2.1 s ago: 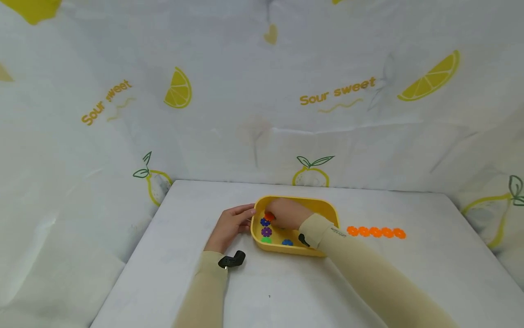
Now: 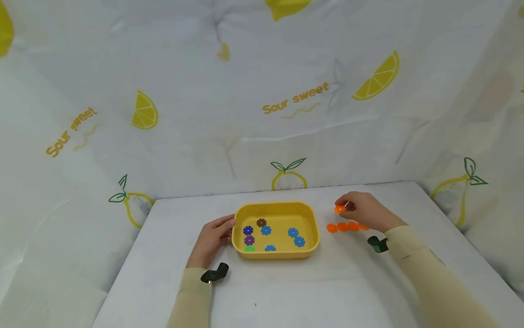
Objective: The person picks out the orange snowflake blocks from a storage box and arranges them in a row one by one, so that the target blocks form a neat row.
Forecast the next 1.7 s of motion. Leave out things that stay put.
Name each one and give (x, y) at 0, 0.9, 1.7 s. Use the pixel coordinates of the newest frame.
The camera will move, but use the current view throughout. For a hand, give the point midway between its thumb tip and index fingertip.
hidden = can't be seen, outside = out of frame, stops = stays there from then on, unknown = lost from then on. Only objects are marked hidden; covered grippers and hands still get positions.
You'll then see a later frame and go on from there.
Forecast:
orange snowflake block: (340, 210) (387, 222) (388, 223)
right hand: (345, 212) (393, 225) (394, 225)

